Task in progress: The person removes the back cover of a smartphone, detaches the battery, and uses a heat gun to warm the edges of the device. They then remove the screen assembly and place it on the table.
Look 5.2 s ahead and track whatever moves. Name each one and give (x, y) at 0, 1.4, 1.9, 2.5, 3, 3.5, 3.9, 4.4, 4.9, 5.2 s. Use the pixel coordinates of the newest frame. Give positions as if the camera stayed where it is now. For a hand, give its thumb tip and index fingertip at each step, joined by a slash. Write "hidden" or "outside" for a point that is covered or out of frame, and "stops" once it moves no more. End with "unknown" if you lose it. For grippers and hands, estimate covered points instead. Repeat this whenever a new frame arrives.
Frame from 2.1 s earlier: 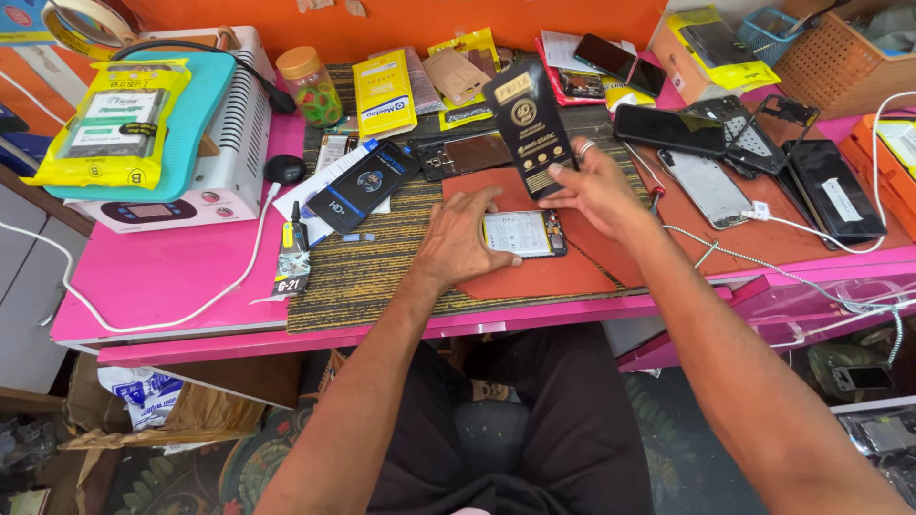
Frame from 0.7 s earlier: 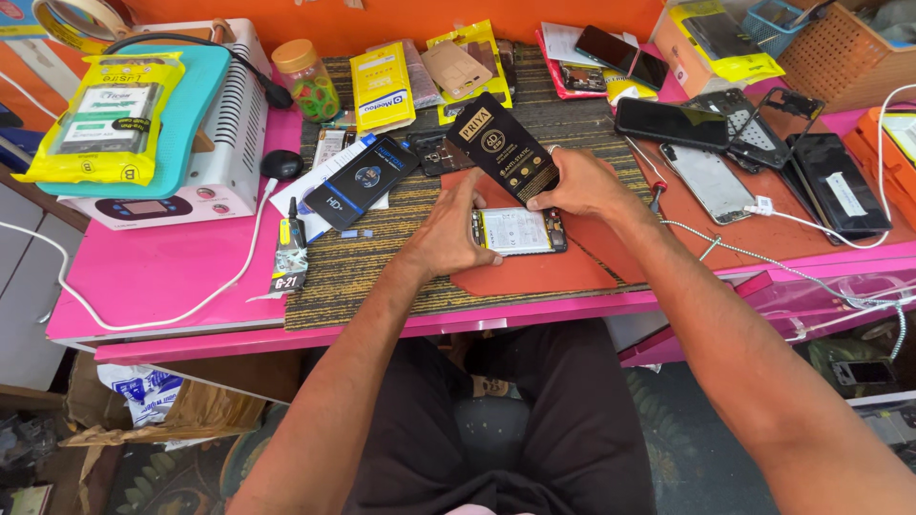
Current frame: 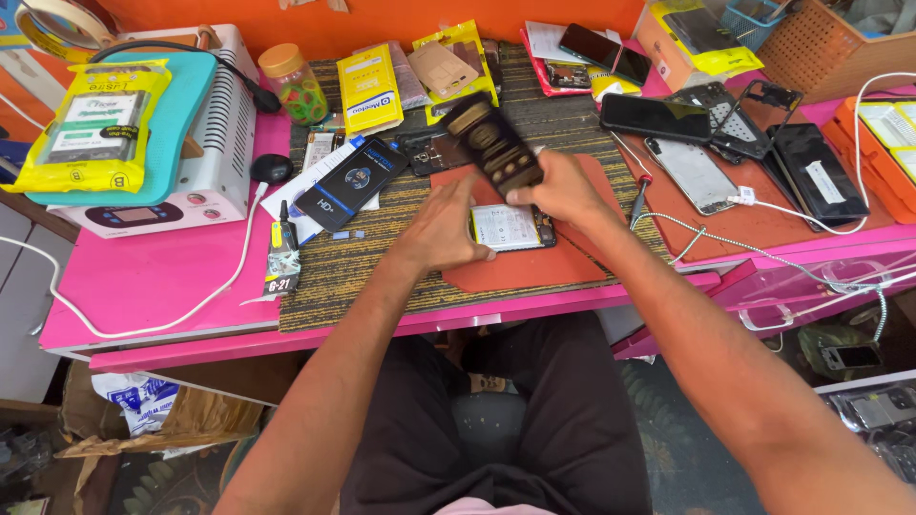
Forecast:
black PRIYA screen protector card: (492, 146) (584, 133) (562, 119) (542, 118) (497, 119) (521, 117) (545, 119) (545, 141) (510, 157) (523, 150)
opened smartphone: (512, 226) (493, 207) (481, 210) (480, 211) (482, 211) (481, 210) (473, 210) stops
white phone battery: (505, 226) (493, 196) (479, 198) (476, 199) (477, 200) (478, 199) (470, 197) stops
left hand: (492, 257)/(473, 168) (481, 207)/(501, 172) (459, 178)/(495, 170) (438, 155)/(491, 164) (439, 157)/(481, 152) (438, 155)/(482, 154) (428, 156)/(479, 163) stops
right hand: (513, 199)/(520, 177) (527, 185)/(531, 177) (514, 175)/(515, 173) (506, 176)/(507, 174) (503, 184)/(514, 183) (507, 174)/(516, 185) (507, 179)/(503, 180) (514, 204)/(508, 196) (507, 208)/(518, 206) (500, 209)/(504, 196)

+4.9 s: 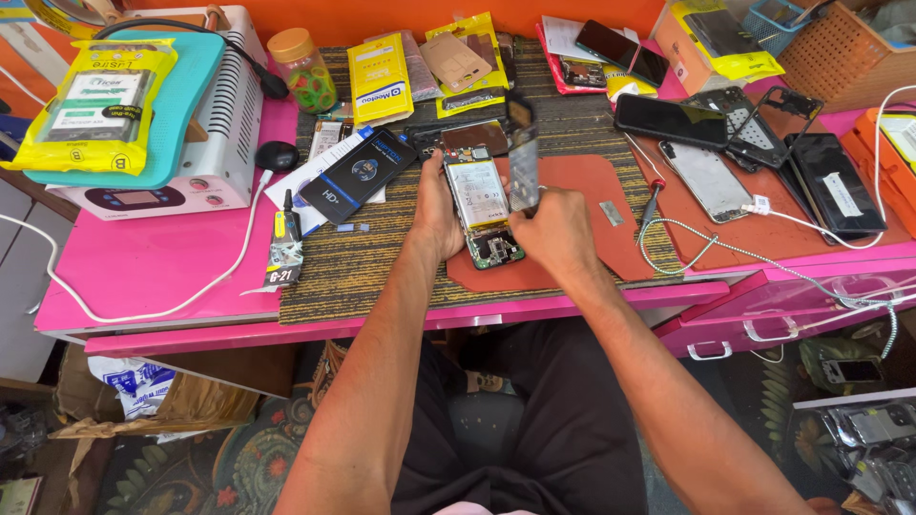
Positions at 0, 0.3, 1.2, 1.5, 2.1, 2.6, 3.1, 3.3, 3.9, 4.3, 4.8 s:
black PRIYA screen protector card: (522, 154) (536, 148) (543, 132) (542, 124) (527, 98) (532, 100) (551, 100) (548, 97) (562, 109) (575, 126) (550, 132)
opened smartphone: (481, 206) (479, 207) (480, 207) (481, 206) (484, 205) (486, 207) (486, 209) (483, 210) (489, 217) (501, 224) (476, 219)
white phone battery: (478, 193) (476, 194) (477, 194) (479, 193) (482, 193) (483, 194) (485, 197) (483, 198) (492, 204) (502, 209) (477, 206)
left hand: (435, 152)/(487, 160) (435, 152)/(491, 164) (436, 152)/(490, 165) (439, 149)/(489, 161) (444, 146)/(495, 160) (446, 146)/(501, 164) (450, 146)/(511, 174) (449, 146)/(510, 175) (467, 151)/(521, 187) (477, 155)/(528, 183) (453, 153)/(491, 175)
right hand: (517, 207)/(527, 205) (510, 208)/(514, 194) (505, 191)/(508, 190) (505, 184)/(510, 188) (500, 161)/(507, 166) (502, 161)/(505, 165) (510, 168)/(514, 162) (508, 169)/(515, 155) (521, 184)/(529, 174) (527, 193)/(527, 175) (503, 195)/(507, 193)

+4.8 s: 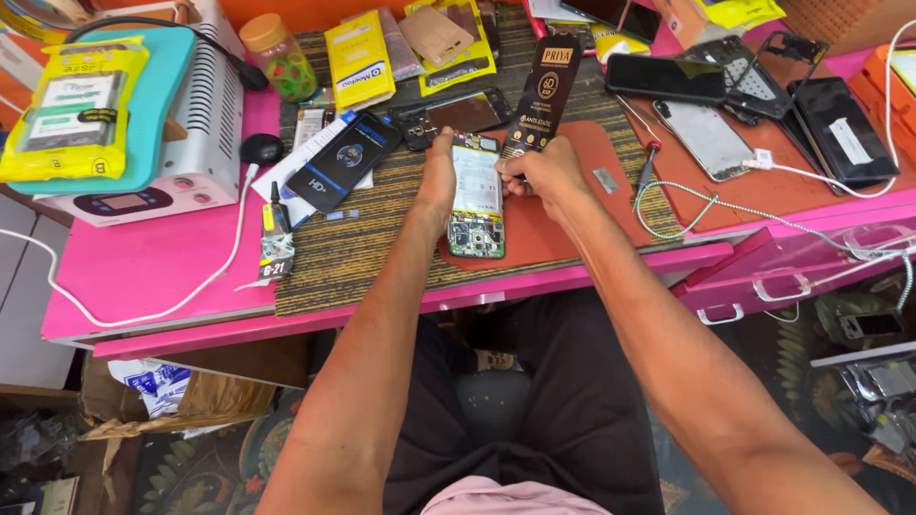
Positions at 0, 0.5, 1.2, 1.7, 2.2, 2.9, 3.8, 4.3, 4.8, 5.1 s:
black PRIYA screen protector card: (544, 97) (551, 109) (543, 116) (538, 122) (534, 128) (534, 128) (527, 115) (524, 107) (525, 96) (528, 90)
right hand: (499, 167)/(504, 165) (505, 173)/(509, 171) (505, 182)/(510, 177) (504, 189)/(509, 183) (506, 196)/(506, 188) (516, 181)/(516, 177) (515, 170)/(514, 166) (514, 164)/(513, 160) (511, 154)/(510, 151) (508, 150)/(509, 150)

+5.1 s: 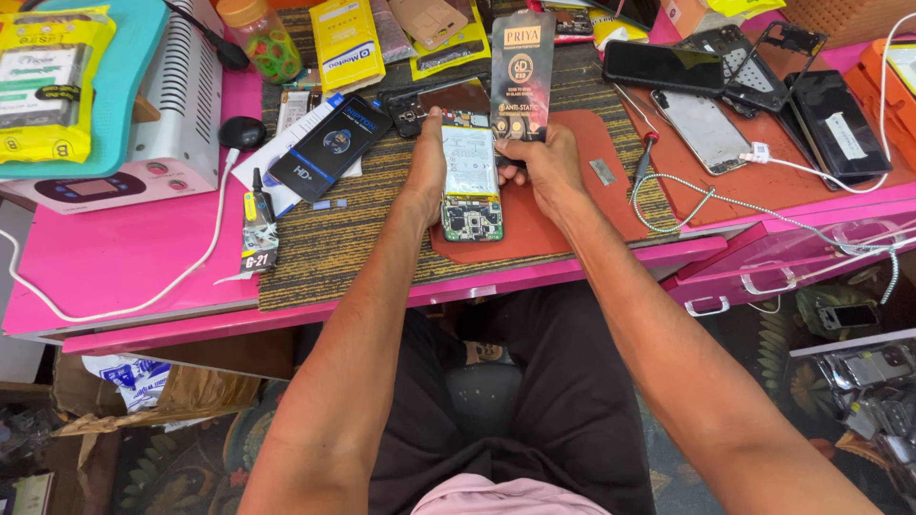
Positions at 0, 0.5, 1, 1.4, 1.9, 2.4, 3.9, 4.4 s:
black PRIYA screen protector card: (521, 80) (520, 76) (528, 76) (527, 81) (527, 81) (525, 82) (551, 104) (551, 104)
left hand: (437, 109)/(492, 135) (433, 108)/(491, 137) (434, 107)/(494, 137) (436, 109)/(497, 137) (435, 107)/(494, 132) (438, 107)/(496, 134) (406, 101)/(475, 114) (411, 104)/(464, 113)
right hand: (499, 143)/(500, 143) (496, 138)/(502, 133) (496, 139)/(502, 136) (503, 137)/(504, 139) (502, 141)/(503, 140) (500, 139)/(499, 144) (463, 131)/(474, 135) (456, 136)/(471, 137)

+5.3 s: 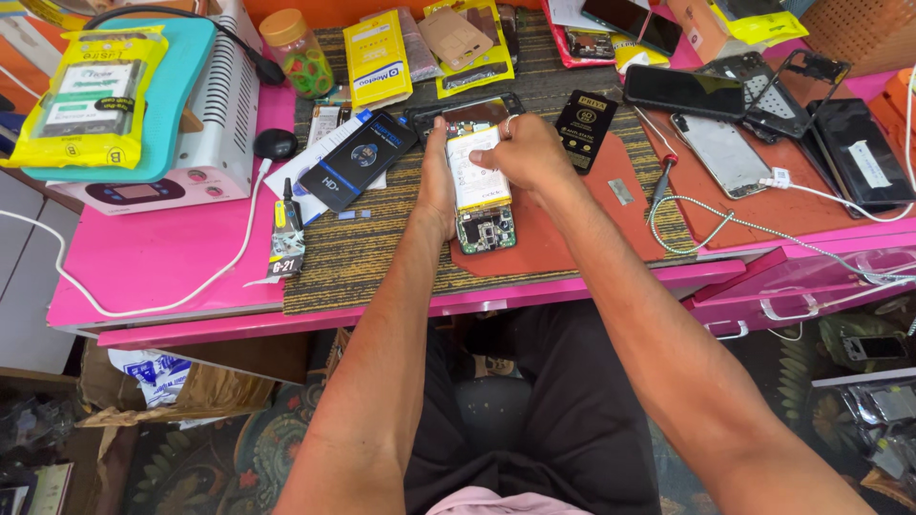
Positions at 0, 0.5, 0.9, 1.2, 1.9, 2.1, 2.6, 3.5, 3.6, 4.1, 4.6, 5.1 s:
opened smartphone: (481, 189) (481, 188) (479, 188) (479, 187) (480, 185) (479, 187) (483, 187) (539, 127) (534, 153) (535, 142) (526, 120) (526, 121)
white phone battery: (479, 169) (476, 168) (584, 119) (620, 173) (667, 161) stops
left hand: (437, 120)/(487, 129) (437, 120)/(490, 131) (431, 118)/(495, 143) (432, 118)/(496, 143) (435, 119)/(490, 137) (435, 119)/(492, 137) (437, 121)/(497, 143) (535, 139)/(539, 97) (518, 118)/(512, 80) (524, 100)/(527, 84) (506, 92)/(512, 51) (509, 98)/(512, 55)
right hand: (476, 159)/(480, 151) (472, 156)/(487, 141) (586, 108)/(599, 94) (617, 157)/(636, 137) (497, 200)/(498, 191) (504, 177)/(504, 175) (520, 163)/(531, 153) (585, 85)/(565, 112) (569, 97)/(563, 119) (544, 122)/(553, 107) (531, 135)/(530, 124) (533, 140)/(529, 127)

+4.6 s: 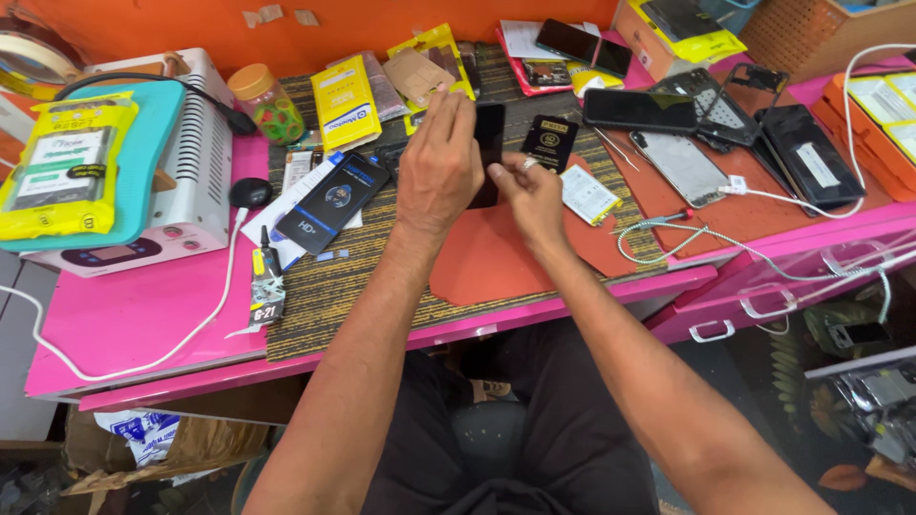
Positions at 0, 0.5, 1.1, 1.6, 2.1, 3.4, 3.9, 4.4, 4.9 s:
black PRIYA screen protector card: (545, 147) (545, 147) (545, 147) (543, 147) (559, 109) (475, 174) (475, 178) (478, 177) (476, 185)
opened smartphone: (487, 156) (487, 156) (487, 156) (495, 162) (489, 162) (483, 132) (484, 126) (483, 130) (477, 131)
left hand: (463, 133)/(465, 96) (467, 138)/(465, 100) (510, 129)/(479, 98) (518, 142)/(488, 108) (512, 147)/(481, 109) (493, 129)/(472, 114) (500, 128)/(471, 116) (487, 137)/(473, 113) (489, 127)/(467, 115)
right hand: (494, 168)/(493, 158) (497, 172)/(493, 159) (535, 136)/(555, 127) (515, 163)/(562, 120) (533, 149)/(560, 128) (518, 149)/(516, 125) (514, 156)/(514, 125) (522, 146)/(515, 125) (514, 149)/(504, 125)

